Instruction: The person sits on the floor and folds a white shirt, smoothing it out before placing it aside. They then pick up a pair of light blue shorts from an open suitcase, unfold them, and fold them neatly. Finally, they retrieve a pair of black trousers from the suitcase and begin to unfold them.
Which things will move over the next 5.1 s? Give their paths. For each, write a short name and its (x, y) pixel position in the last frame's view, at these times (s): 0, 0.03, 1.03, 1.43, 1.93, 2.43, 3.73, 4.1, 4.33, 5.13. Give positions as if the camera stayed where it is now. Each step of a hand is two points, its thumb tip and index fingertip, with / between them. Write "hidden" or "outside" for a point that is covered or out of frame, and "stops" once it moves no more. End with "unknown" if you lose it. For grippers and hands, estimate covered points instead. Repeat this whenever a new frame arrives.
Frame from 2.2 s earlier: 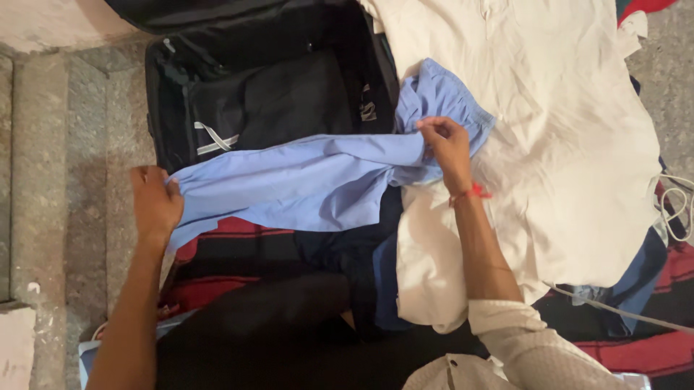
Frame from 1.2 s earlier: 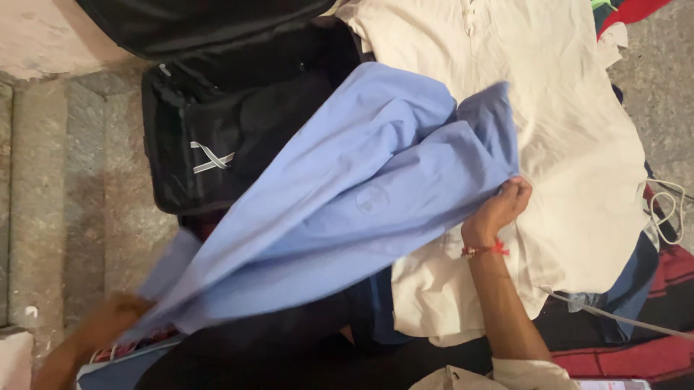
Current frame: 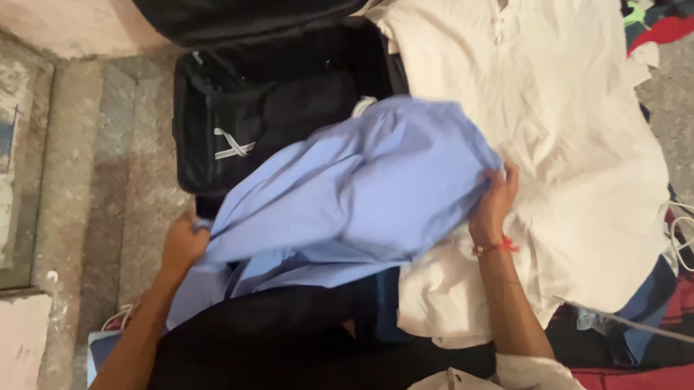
light blue drawstring shorts: (331, 206) (330, 207) (318, 222) (324, 220) (321, 222) (321, 220) (326, 226) stops
left hand: (205, 222)/(197, 211) (202, 225)/(192, 213) (333, 105)/(330, 122) (336, 127)/(335, 140) (337, 126)/(337, 135) (348, 130)/(350, 140) (359, 160)/(352, 150) (361, 152)/(359, 142) (351, 137)/(352, 143) (337, 123)/(329, 146)
right hand: (491, 169)/(495, 156) (485, 176)/(489, 163) (357, 128)/(363, 109) (349, 132)/(348, 126) (352, 123)/(350, 119) (353, 125)/(351, 123) (351, 147)/(349, 142) (352, 137)/(350, 134) (353, 129)/(352, 127) (353, 119)/(362, 117)

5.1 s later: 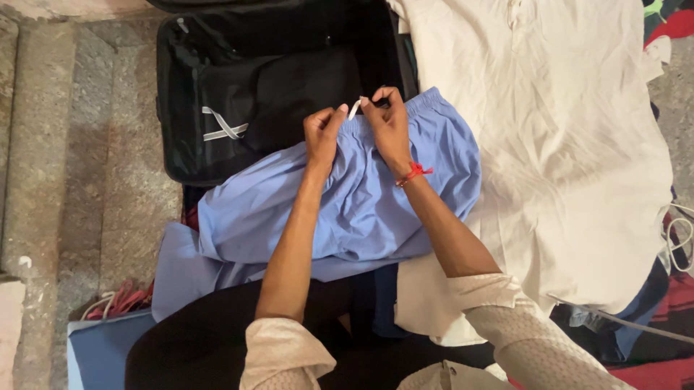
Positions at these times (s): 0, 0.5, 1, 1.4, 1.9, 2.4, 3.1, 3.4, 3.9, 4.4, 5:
light blue drawstring shorts: (325, 217) (325, 207) (328, 203) (330, 199) (322, 202) (328, 197) (329, 200) (369, 185) (544, 145) (461, 96) (475, 82)
left hand: (345, 106)/(336, 131) (348, 104)/(349, 121) (310, 114)/(292, 122) (255, 110)/(235, 89) (290, 149)/(279, 137) (289, 152)/(283, 134) (273, 139)/(263, 124) (323, 138)/(332, 135) (469, 60)/(487, 20) (447, 14)/outside (442, 185)/(441, 179)
right hand: (364, 103)/(374, 102) (359, 120)/(367, 104) (446, 79)/(462, 92) (528, 62)/(514, 98) (438, 303)/(440, 297) (667, 245)/(673, 239) (455, 165)/(446, 140) (497, 148)/(507, 117) unknown

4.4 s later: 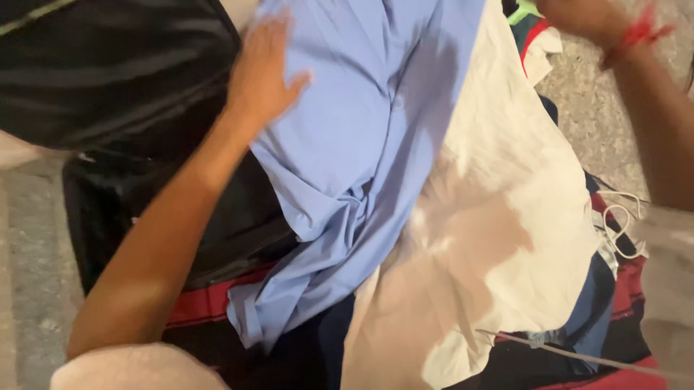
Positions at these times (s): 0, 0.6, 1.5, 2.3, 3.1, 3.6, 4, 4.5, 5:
light blue drawstring shorts: (358, 141) (362, 127) (405, 133) (417, 130) (431, 120) (425, 123) (415, 130) (425, 138) (422, 138)
left hand: (305, 76)/(285, 24) (361, 238)/(359, 232) (512, 252)/(538, 251) (557, 231)/(558, 229) (605, 281)/(596, 254) (582, 296)/(576, 290) (546, 317)/(545, 305) (314, 298)/(301, 275) (319, 273)/(322, 278)
right hand: (539, 0)/outside (432, 152)/(438, 165) (558, 189)/(519, 210) (693, 270)/outside outside (652, 246)/(656, 249) (693, 261)/outside (680, 293)/(674, 298) (613, 340)/(610, 340)

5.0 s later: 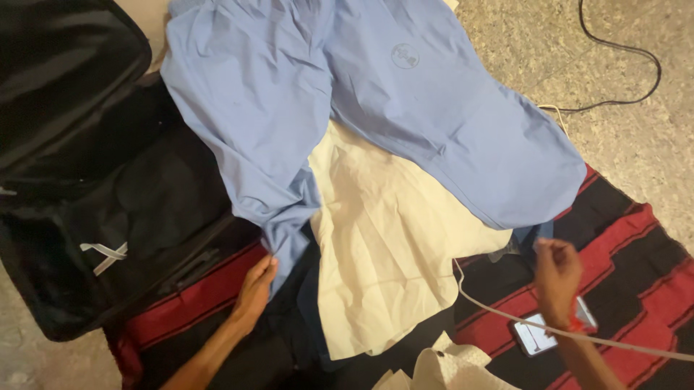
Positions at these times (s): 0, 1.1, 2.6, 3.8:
light blue drawstring shorts: (342, 108) (350, 132) (344, 146) (355, 126)
left hand: (276, 260)/(282, 265) (319, 191)/(328, 184) (285, 217)/(296, 198) (222, 82)/(197, 57)
right hand: (544, 242)/(542, 244) (385, 207)/(383, 203) (529, 96)/(556, 69) (396, 125)/(389, 118)

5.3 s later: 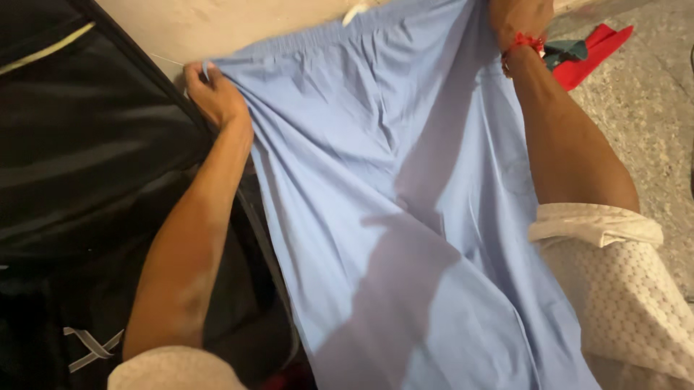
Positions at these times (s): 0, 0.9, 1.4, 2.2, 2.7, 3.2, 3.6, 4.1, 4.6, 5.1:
light blue drawstring shorts: (418, 217) (435, 242) (460, 261) (457, 280) (451, 252) (450, 254) (448, 262) (457, 262) (456, 253) (454, 271)
left hand: (209, 65)/(210, 71) (356, 299)/(360, 256) outside/(430, 345) outside outside outside outside outside (386, 313)/(346, 278) outside/(426, 347)
right hand: (488, 18)/(509, 2) (516, 210)/(523, 190) (602, 346)/(616, 321) (544, 307)/(558, 283) (434, 227)/(414, 212) (451, 198)/(463, 155) (453, 199)/(462, 192) (465, 188)/(484, 182) (420, 236)/(428, 188) (470, 253)/(476, 218)

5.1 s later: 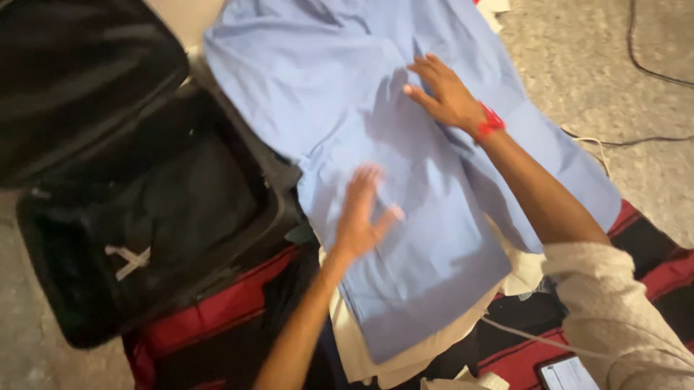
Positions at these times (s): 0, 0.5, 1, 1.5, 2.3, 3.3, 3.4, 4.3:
light blue drawstring shorts: (407, 135) (419, 144) (419, 126) stops
left hand: (398, 211)/(378, 171) (490, 284)/(488, 256) (463, 284)/(462, 256) (409, 294)/(387, 243) (414, 292)/(390, 254) stops
right hand: (410, 90)/(415, 63) (455, 168)/(466, 146) (574, 172)/(557, 170) (395, 336)/(401, 340) (314, 238)/(319, 231) (311, 241)/(315, 229) stops

